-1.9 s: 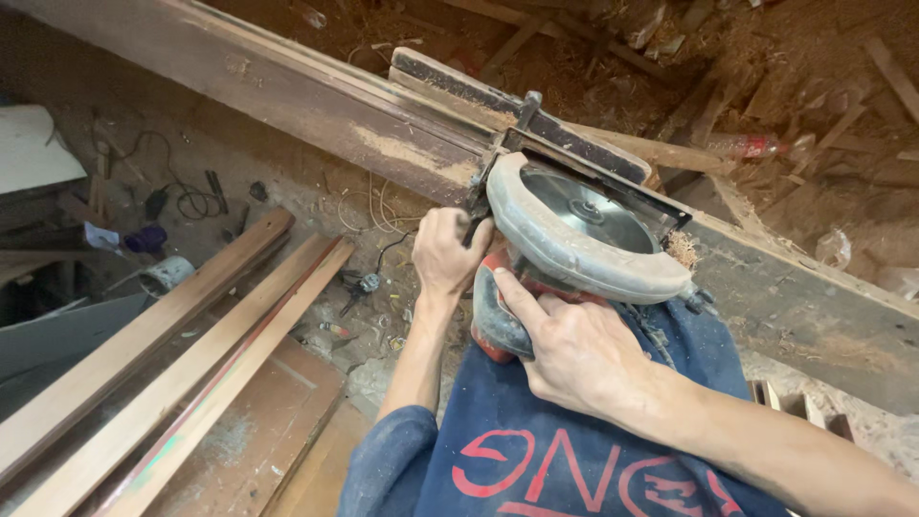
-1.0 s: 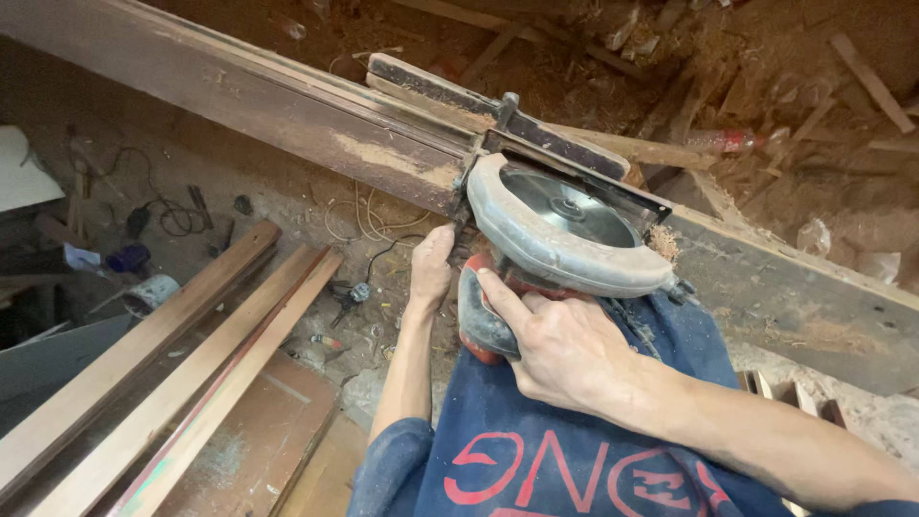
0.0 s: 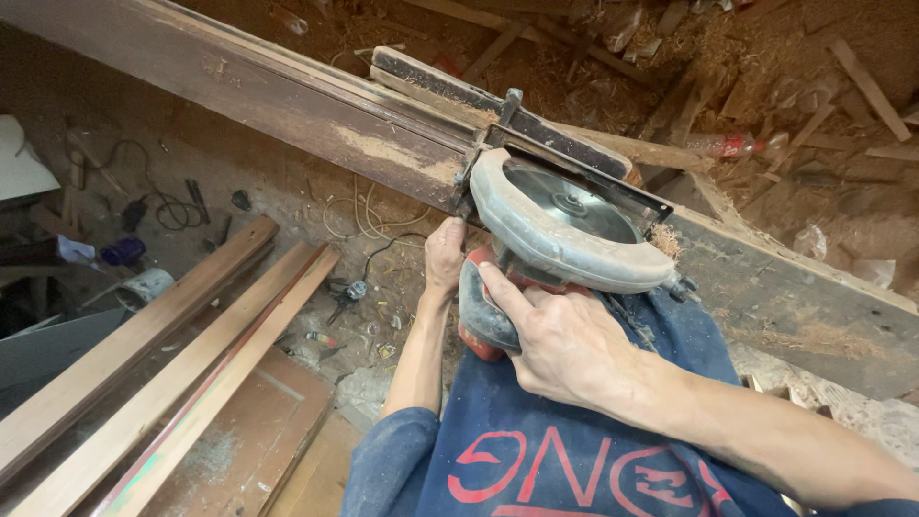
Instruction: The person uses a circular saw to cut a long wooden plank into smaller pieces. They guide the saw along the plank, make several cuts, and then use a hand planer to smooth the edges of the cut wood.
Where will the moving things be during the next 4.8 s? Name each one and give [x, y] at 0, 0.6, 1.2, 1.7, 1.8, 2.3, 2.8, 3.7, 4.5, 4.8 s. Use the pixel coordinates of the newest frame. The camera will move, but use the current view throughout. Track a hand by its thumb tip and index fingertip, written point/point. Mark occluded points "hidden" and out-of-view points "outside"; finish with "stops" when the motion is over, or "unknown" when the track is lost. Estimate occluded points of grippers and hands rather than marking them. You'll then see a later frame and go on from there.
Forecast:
red and grey circular saw: [554, 227] [544, 225] [545, 217] [547, 217] [549, 218] [608, 248] [607, 273] [603, 264] [517, 227] [386, 194]
left hand: [457, 218]/[466, 241] [461, 216]/[463, 198] [462, 195]/[459, 199] [466, 199]/[457, 201] [469, 204]/[458, 201] [524, 226]/[472, 223] [518, 221]/[485, 219] [521, 219]/[481, 214] [446, 189]/[408, 184] [348, 162]/[320, 169]
right hand: [526, 342]/[490, 262] [518, 338]/[481, 262] [517, 328]/[482, 254] [519, 330]/[483, 255] [514, 328]/[486, 255] [575, 363]/[571, 313] [589, 379]/[580, 326] [587, 362]/[581, 331] [466, 344]/[484, 317] [341, 324]/[349, 298]

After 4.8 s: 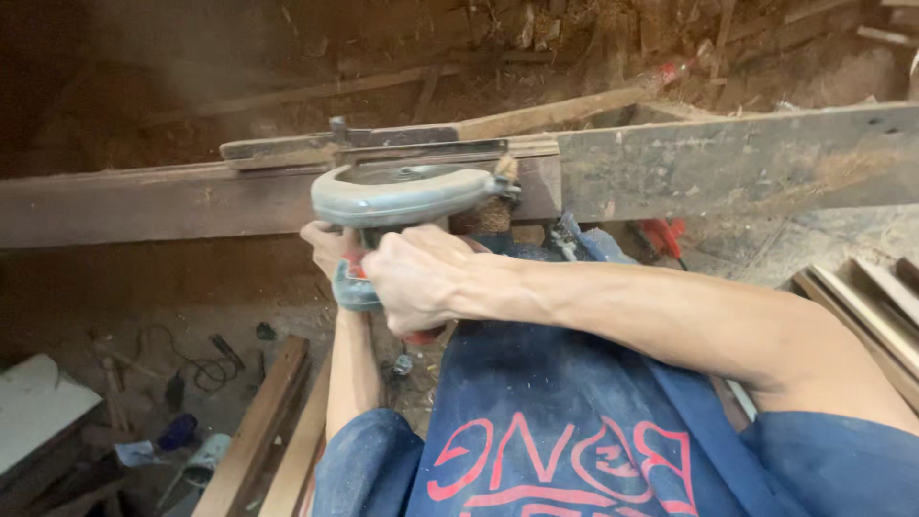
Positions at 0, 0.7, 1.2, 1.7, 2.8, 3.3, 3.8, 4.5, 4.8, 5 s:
red and grey circular saw: [402, 205] [282, 209] [273, 211] [227, 216] [200, 224] [215, 229] [216, 221] [219, 240] [187, 226] [190, 236]
left hand: [356, 206]/[333, 228] [255, 207]/[235, 219] [253, 205]/[235, 217] [217, 223]/[205, 227] [184, 222]/[160, 228] [195, 221]/[171, 223] [201, 230]/[183, 229] [195, 233]/[174, 235] [171, 233]/[153, 237] [169, 243]/[150, 248]
right hand: [416, 315]/[413, 292] [228, 321]/[240, 284] [189, 301]/[167, 265] [177, 294]/[168, 259] [129, 319]/[108, 294] [148, 326]/[126, 289] [214, 286]/[191, 250] [178, 316]/[140, 288] [144, 316]/[113, 290] [144, 323]/[127, 300]

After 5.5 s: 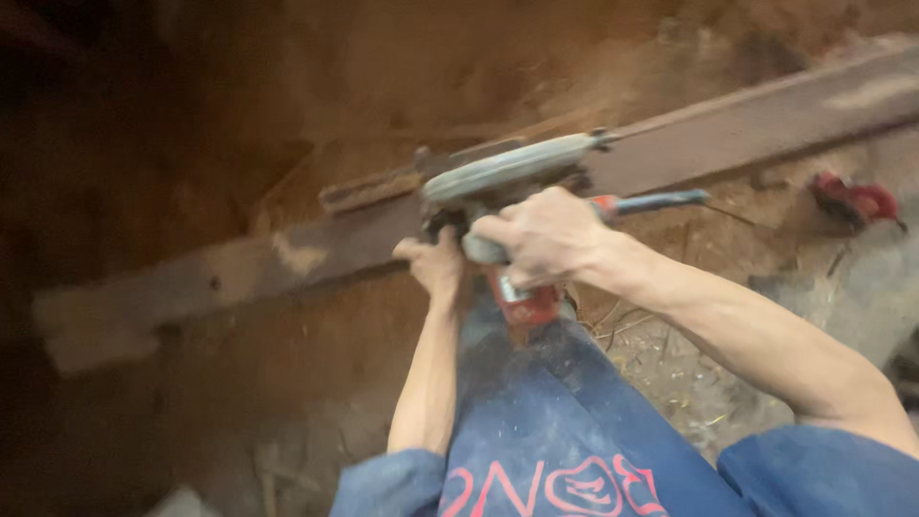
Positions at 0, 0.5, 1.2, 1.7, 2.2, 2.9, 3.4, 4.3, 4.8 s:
red and grey circular saw: [514, 194] [505, 214] [495, 189] [487, 189] [486, 191] [489, 193] [471, 210] [447, 201] [404, 243]
left hand: [448, 224]/[412, 238] [439, 239]/[406, 252] [429, 220]/[397, 238] [426, 224]/[395, 244] [421, 224]/[390, 243] [415, 231]/[385, 244] [410, 231]/[381, 246] [396, 239]/[371, 252] [326, 263]/[290, 284]
right hand: [512, 266]/[489, 237] [510, 270]/[485, 240] [490, 251]/[465, 217] [485, 253]/[464, 218] [486, 251]/[464, 219] [475, 257]/[452, 223] [472, 262]/[456, 239] [457, 242]/[444, 220] [472, 305]/[434, 273]

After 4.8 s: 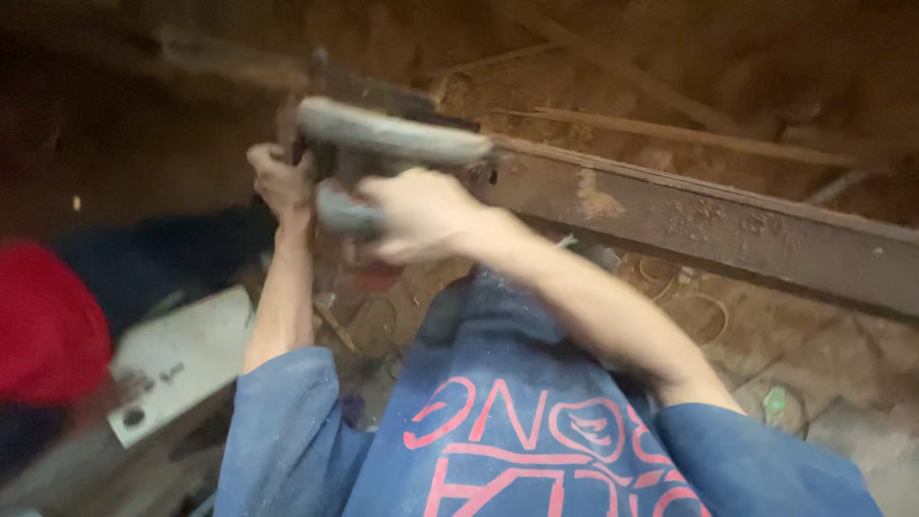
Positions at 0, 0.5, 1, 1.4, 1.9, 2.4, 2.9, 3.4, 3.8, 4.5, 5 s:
red and grey circular saw: [381, 158] [515, 193] [581, 236] [592, 242] [613, 256] [598, 266] [555, 342] [755, 361] outside outside outside
left hand: [318, 138]/[278, 141] [402, 158]/[380, 140] [466, 165]/[431, 125] [494, 173]/[460, 129] [515, 138]/[499, 115] [525, 148]/[522, 135] [543, 169]/[547, 162] [760, 95]/[760, 90] outside outside outside
right hand: [378, 251]/[366, 202] [512, 274]/[520, 218] [545, 305]/[566, 265] [537, 301]/[561, 269] [523, 303]/[545, 267] [511, 314]/[526, 282] [469, 346]/[512, 332] [638, 363]/[697, 375] outside outside outside

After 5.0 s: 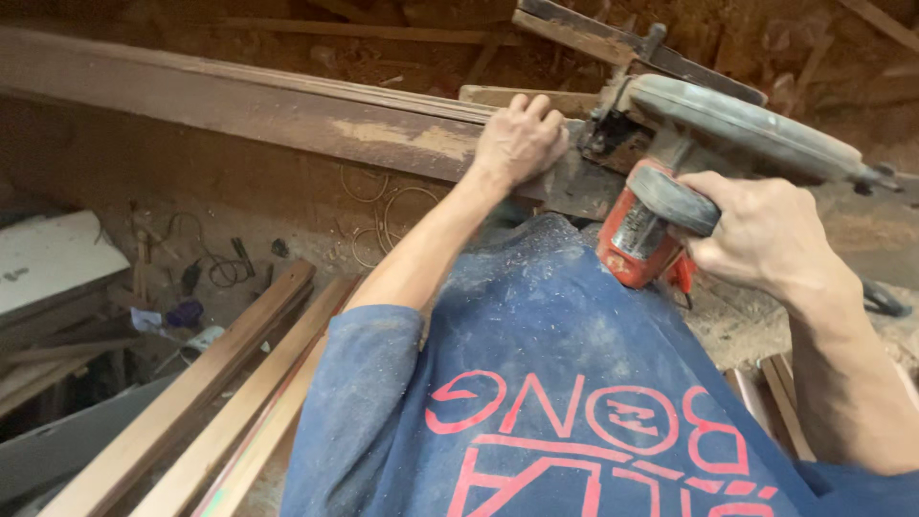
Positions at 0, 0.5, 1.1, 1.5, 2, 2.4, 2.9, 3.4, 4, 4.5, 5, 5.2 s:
red and grey circular saw: [696, 151] [701, 144] [693, 140] [676, 134] [679, 123] [646, 127] [612, 142] [646, 119] [687, 125] [643, 165] [630, 169] [628, 162]
long dark brown wooden plank: [244, 109] [244, 109] [244, 109] [244, 109] [244, 109] [271, 117] [277, 117] [268, 113] [260, 14] stops
left hand: [564, 131]/[546, 127] [579, 149]/[549, 120] [566, 124]/[547, 136] [347, 24]/[315, 58] [468, 115]/[442, 95] [463, 119]/[430, 107] [440, 118]/[412, 105] [422, 84]/[413, 95] [459, 106]/[452, 121] [551, 146]/[528, 157] [526, 142]/[523, 171] [512, 142]/[536, 174]
right hand: [684, 227]/[678, 184] [687, 235]/[672, 182] [678, 223]/[669, 180] [687, 210]/[672, 168] [667, 204]/[674, 151] [646, 213]/[651, 158] [618, 209]/[627, 149] [624, 213]/[633, 154] [658, 214]/[675, 165] [619, 283]/[606, 220] [583, 289]/[572, 229] [574, 284]/[569, 225]

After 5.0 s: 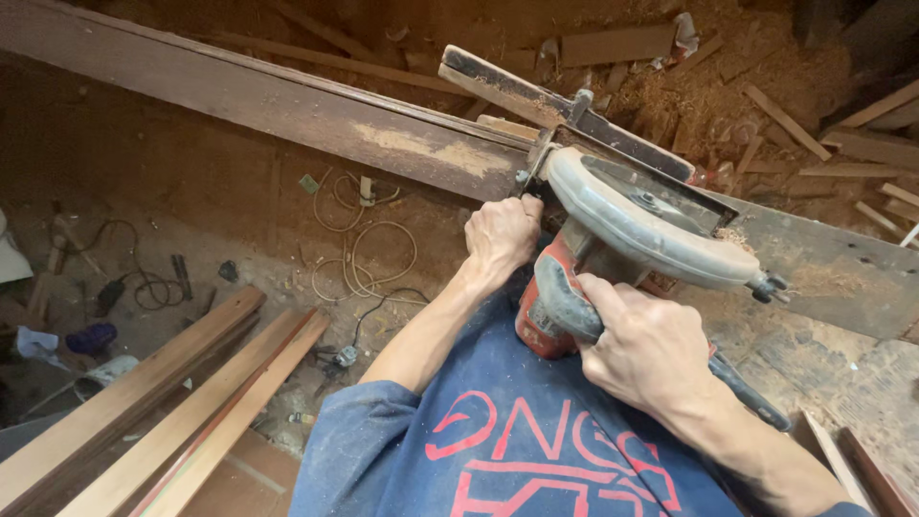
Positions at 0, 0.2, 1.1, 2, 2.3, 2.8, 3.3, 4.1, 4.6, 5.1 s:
red and grey circular saw: [625, 230] [621, 224] [627, 203] [630, 190] [635, 193] [638, 200] [623, 204] [621, 201] [610, 180] [591, 198]
left hand: [526, 195]/[518, 220] [510, 193]/[528, 223] [517, 191]/[523, 209] [538, 195]/[504, 169] [538, 184]/[512, 184] [517, 188]/[511, 178] [516, 199]/[521, 212] [520, 193]/[527, 204] [522, 180]/[502, 180] [493, 193]/[497, 215]
right hand: [586, 336]/[581, 280] [579, 331]/[578, 276] [602, 305]/[589, 244] [607, 293]/[593, 238] [611, 296]/[598, 243] [613, 303]/[599, 239] [611, 282]/[601, 231] [608, 277]/[597, 227] [587, 251]/[577, 212] [580, 255]/[570, 208]

